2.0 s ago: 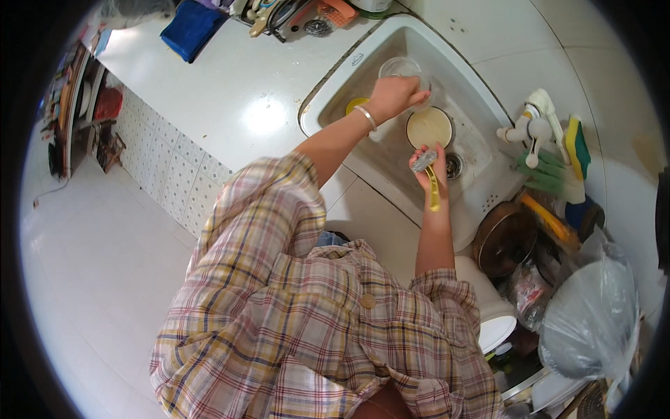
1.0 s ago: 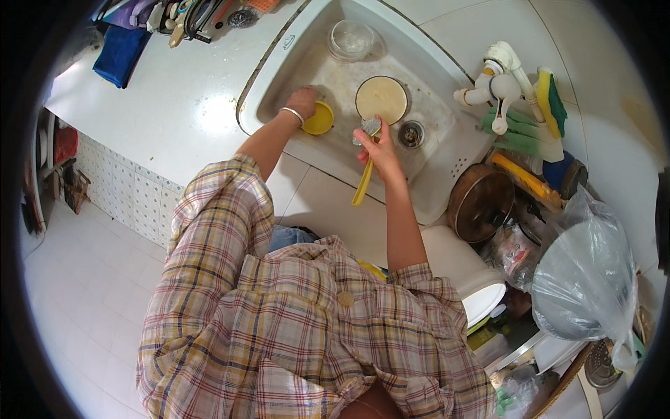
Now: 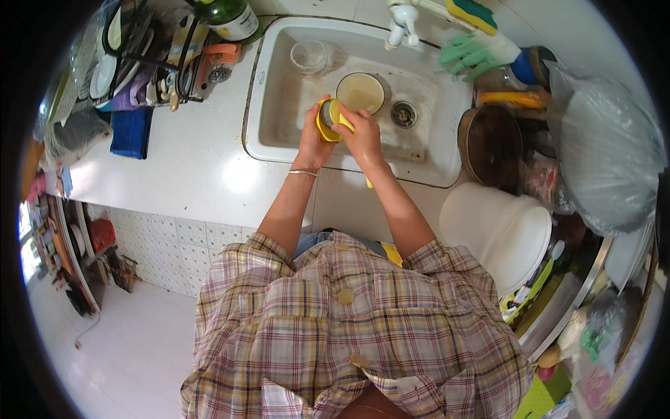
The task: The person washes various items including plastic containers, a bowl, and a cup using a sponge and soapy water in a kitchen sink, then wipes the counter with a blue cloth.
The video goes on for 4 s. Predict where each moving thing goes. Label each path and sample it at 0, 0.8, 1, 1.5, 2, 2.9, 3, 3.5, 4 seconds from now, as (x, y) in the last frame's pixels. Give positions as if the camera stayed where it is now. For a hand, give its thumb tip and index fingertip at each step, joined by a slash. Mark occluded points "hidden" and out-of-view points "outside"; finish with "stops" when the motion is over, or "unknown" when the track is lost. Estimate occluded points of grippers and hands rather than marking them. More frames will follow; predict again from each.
yellow plastic lid: (329, 122) (353, 122) (354, 124) (336, 127) (333, 110) (297, 112) (298, 110) (302, 105) (294, 99)
steel wool scrubber with yellow handle: (348, 130) (337, 121) (339, 122) (337, 147) (338, 124) (348, 117) (386, 136) (385, 115) (385, 128)
pink bowl with white interior: (360, 94) (360, 94) (360, 94) (360, 94) (360, 94) (360, 94) (360, 94) (360, 94) (344, 96)
left hand: (315, 105)/(333, 98) (312, 102)/(329, 96) (314, 105)/(332, 98) (306, 106)/(322, 98) (305, 101)/(329, 103) (284, 108)/(303, 106) (285, 106)/(303, 109) (292, 115)/(296, 120) (347, 101)/(336, 106)
right hand: (336, 127)/(341, 108) (337, 127)/(339, 114) (336, 112)/(340, 97) (330, 133)/(330, 120) (335, 128)/(348, 108) (338, 122)/(349, 106) (341, 125)/(348, 108) (350, 117)/(349, 114) (356, 109)/(353, 102)

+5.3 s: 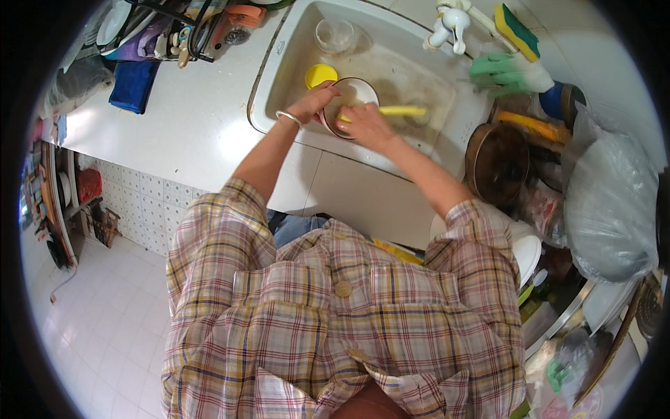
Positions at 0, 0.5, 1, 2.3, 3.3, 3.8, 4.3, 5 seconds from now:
steel wool scrubber with yellow handle: (382, 111) (346, 105) (388, 99) (376, 104) stops
pink bowl with white interior: (349, 106) (358, 87) (351, 96) (371, 60) (354, 104) (359, 80) (425, 76) (431, 67)
left hand: (344, 92)/(345, 85) (348, 81)/(341, 73) (344, 83)/(342, 82) (347, 60)/(346, 52) (329, 93)/(345, 78) (333, 84)/(336, 68) (404, 63)/(423, 45) (405, 69)/(428, 48)
right hand: (348, 126)/(343, 123) (339, 113)/(336, 105) (351, 116)/(345, 110) (386, 69)/(390, 61) (340, 55)/(330, 68) (469, 52)/(474, 33) (457, 43)/(474, 19) (416, 65)/(408, 57)

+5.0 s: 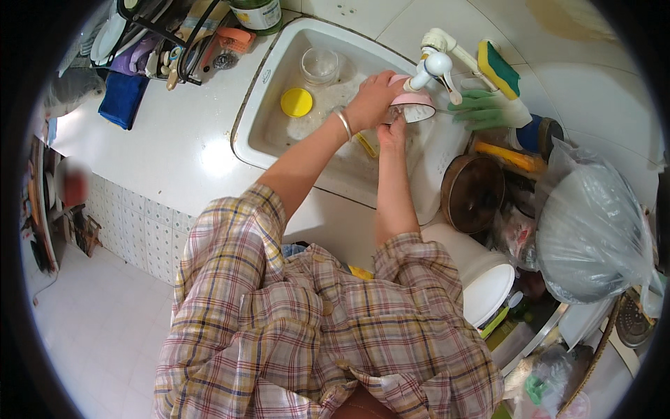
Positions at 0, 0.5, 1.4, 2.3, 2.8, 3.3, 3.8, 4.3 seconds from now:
steel wool scrubber with yellow handle: (363, 144) (363, 144) (363, 144) (339, 121) (377, 130) (392, 112) (389, 100) (424, 112)
pink bowl with white interior: (411, 101) (383, 80) (335, 83) (410, 100) (346, 83) (315, 87) (317, 96) (364, 80)
left hand: (385, 104)/(409, 83) (366, 97)/(370, 60) (313, 88)/(321, 65) (421, 96)/(404, 78) (330, 72)/(316, 65) (309, 88)/(292, 65) (310, 95)/(295, 73) (365, 82)/(357, 61)
right hand: (397, 98)/(389, 89) (381, 84)/(372, 81) (353, 89)/(355, 83) (333, 129)/(346, 108) (370, 103)/(378, 93) (385, 103)/(406, 79) (370, 81)/(397, 58) (405, 111)/(435, 92)

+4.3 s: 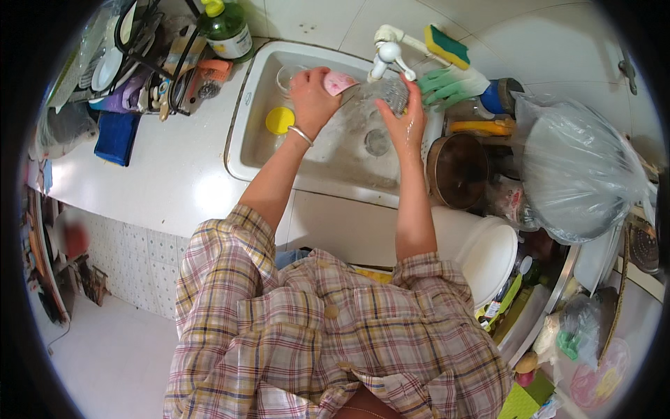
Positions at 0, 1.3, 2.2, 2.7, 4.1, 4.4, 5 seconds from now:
clear plastic jar with red label: (290, 80) (290, 80) (290, 80) (290, 80) (331, 106) (339, 102) (351, 124)
steel wool scrubber with yellow handle: (394, 102) (459, 43) (465, 48) stops
pink bowl with white interior: (337, 86) (383, 101) (378, 99) (353, 107) (178, 141) (133, 176) (126, 184)
left hand: (339, 88)/(328, 71) (381, 81)/(364, 71) (364, 112)/(366, 81) (346, 124)/(345, 110) (189, 162)/(170, 152) (150, 183)/(147, 174) (150, 173)/(158, 165)
right hand: (378, 105)/(400, 83) (465, 41)/(471, 30) (369, 105)/(357, 96) (385, 96)/(377, 91) (361, 102)/(360, 105) (354, 97)/(357, 100) (349, 134)/(355, 134)

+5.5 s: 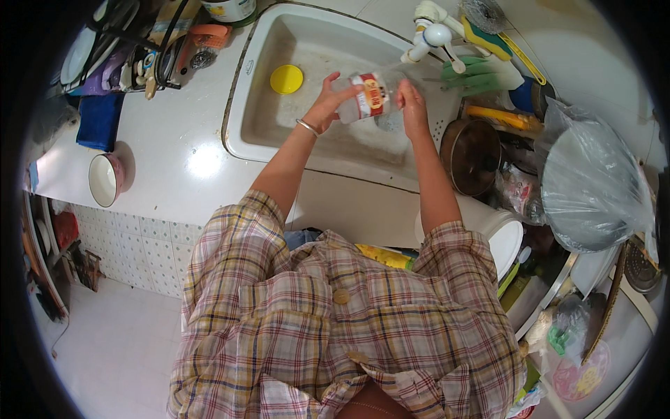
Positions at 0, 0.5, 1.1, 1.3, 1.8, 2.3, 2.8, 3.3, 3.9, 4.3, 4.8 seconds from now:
clear plastic jar with red label: (368, 95) (371, 84) (359, 88) (400, 88) (360, 77) (346, 72) (339, 67) (341, 62) (353, 70) (354, 82) (376, 90)
left hand: (359, 89)/(338, 76) (377, 84)/(344, 52) (327, 73)/(337, 90) (379, 65)/(365, 75) (335, 53)/(317, 51) (315, 67)/(336, 77) (316, 62)/(344, 70) (325, 57)/(352, 65) (330, 61)/(357, 74) (322, 67)/(343, 77) (359, 58)/(348, 59)
right hand: (400, 82)/(396, 96) (382, 85)/(377, 90) (386, 89)/(383, 80) (413, 106)/(416, 98) (371, 122)/(376, 113) (374, 124)/(375, 114) (373, 125)/(373, 114) (373, 123)/(372, 119) (369, 119)/(370, 116) (376, 116)/(375, 114) (406, 162)/(407, 158)

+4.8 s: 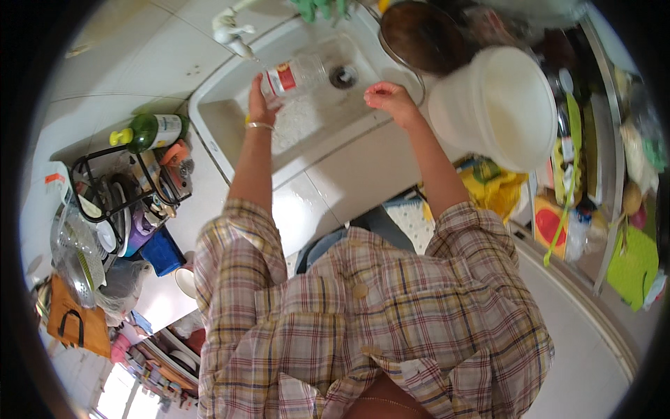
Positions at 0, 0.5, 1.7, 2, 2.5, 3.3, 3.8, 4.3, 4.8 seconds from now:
clear plastic jar with red label: (291, 79) (274, 60) (269, 96) (274, 96) (257, 89) (304, 57) (262, 105) (266, 85) (252, 93)
yellow plastic lid: (247, 127) (247, 127) (247, 127) (257, 125) (268, 139) (237, 151) (235, 158) (248, 131) (238, 143)
left hand: (255, 77)/(259, 81) (288, 52)/(249, 40) (255, 120)/(265, 124) (282, 130)/(274, 124) (280, 142)/(282, 142) (226, 146)/(246, 133) (222, 155)/(248, 139) (235, 131)/(254, 116) (226, 145)/(243, 127)
right hand: (365, 97)/(364, 93) (432, 175)/(431, 175) (247, 79)/(256, 80) (255, 73)/(265, 71) (261, 62)/(269, 69) (313, 52)/(316, 57) (257, 76)/(258, 66) (271, 77)/(250, 68) (242, 79)/(240, 71)

